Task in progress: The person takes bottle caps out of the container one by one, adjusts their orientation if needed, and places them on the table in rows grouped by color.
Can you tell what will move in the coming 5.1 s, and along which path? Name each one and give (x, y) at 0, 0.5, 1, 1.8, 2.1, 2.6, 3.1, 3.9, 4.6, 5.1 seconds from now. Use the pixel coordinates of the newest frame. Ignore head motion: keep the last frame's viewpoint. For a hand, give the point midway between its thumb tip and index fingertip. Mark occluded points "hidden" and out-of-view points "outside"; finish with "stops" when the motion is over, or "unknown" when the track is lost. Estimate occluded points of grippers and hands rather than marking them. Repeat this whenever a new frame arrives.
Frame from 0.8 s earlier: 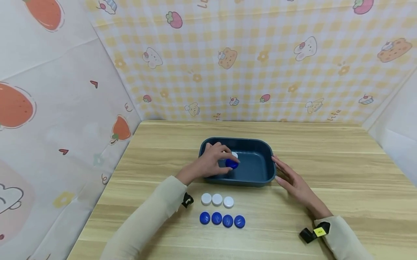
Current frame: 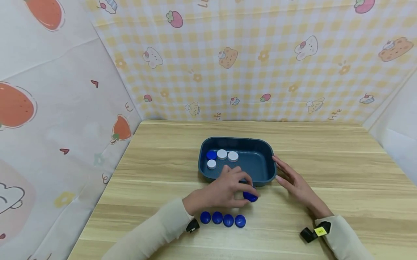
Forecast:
large blue bottle cap: (251, 196) (256, 217) (253, 223) stops
left hand: (252, 201) (259, 224) (257, 230) (256, 230) (250, 209) (206, 166) (197, 166) (199, 166) stops

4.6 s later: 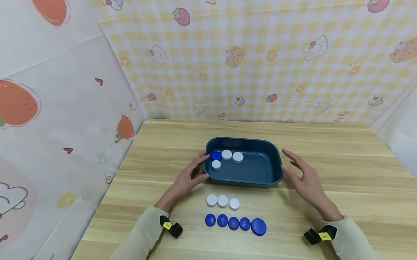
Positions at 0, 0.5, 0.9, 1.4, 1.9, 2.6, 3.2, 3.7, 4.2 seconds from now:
large white bottle cap: (238, 157) (238, 157) (238, 157) (238, 157) (238, 157) (237, 160) (237, 164) stops
right hand: (282, 160) (264, 150) (248, 153) (242, 158) (237, 157) (235, 162) (234, 165) stops

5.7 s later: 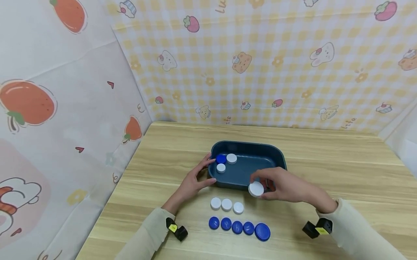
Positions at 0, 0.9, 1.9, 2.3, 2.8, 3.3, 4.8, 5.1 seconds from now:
large white bottle cap: (256, 189) (253, 210) stops
right hand: (253, 191) (249, 214) (246, 203) (242, 176) (240, 163) (238, 160) (229, 160) (229, 162)

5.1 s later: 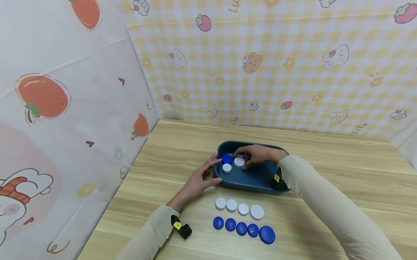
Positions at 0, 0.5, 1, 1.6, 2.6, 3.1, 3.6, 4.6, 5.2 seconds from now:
large white bottle cap: (239, 161) (241, 165) (242, 167) (240, 165) (257, 181) (276, 197) (278, 211) (274, 215) (271, 214)
right hand: (236, 162) (238, 167) (238, 168) (237, 167) (254, 183) (273, 201) (275, 216) (270, 220) (267, 218)

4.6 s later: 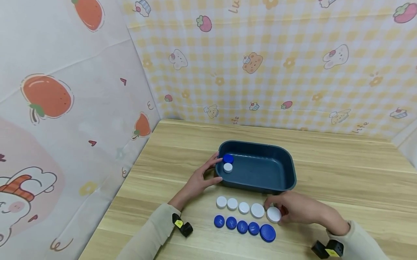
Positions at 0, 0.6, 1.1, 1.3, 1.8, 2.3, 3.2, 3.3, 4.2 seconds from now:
right hand: (270, 218) (268, 217) (269, 216) (272, 214) (262, 184) (246, 168) (231, 166) (230, 166) (227, 172)

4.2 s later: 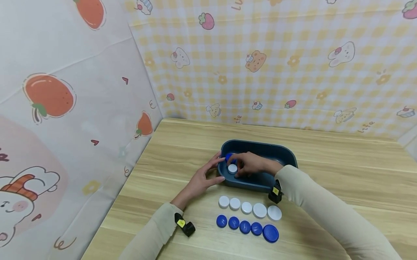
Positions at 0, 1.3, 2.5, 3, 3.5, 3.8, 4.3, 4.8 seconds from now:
small white bottle cap: (233, 169) (245, 170) (286, 194) (296, 209) (295, 216) (292, 216) (289, 215) (288, 215)
right hand: (229, 171) (241, 171) (282, 198) (293, 213) (292, 220) (288, 220) (285, 218) (283, 218)

